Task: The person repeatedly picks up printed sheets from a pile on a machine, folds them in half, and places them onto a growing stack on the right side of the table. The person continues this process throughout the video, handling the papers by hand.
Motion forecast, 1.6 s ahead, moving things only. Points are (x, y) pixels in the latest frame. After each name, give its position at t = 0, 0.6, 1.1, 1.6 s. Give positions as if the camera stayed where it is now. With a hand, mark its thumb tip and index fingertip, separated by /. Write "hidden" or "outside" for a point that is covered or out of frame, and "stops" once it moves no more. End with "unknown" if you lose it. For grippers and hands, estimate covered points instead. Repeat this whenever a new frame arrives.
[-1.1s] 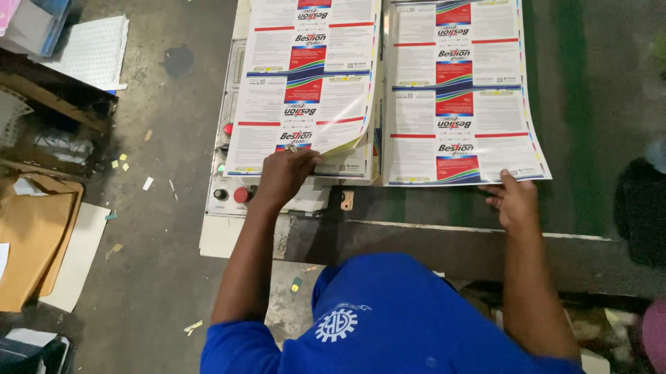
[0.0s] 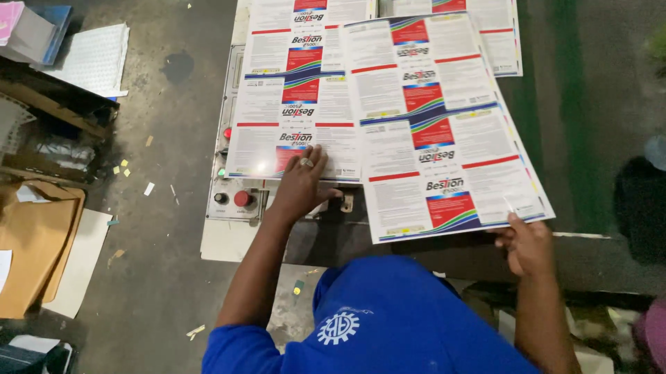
printed label sheet: (428, 117) (448, 123) (450, 52) (450, 52)
printed label sheet: (302, 74) (302, 77) (308, 82) (360, 112)
left hand: (337, 192)/(323, 154) (313, 165)/(313, 159) (326, 180)/(328, 167) (400, 209)/(397, 190)
right hand: (510, 215)/(508, 208) (506, 222)/(503, 214) (494, 193)/(496, 183) (441, 202)/(433, 196)

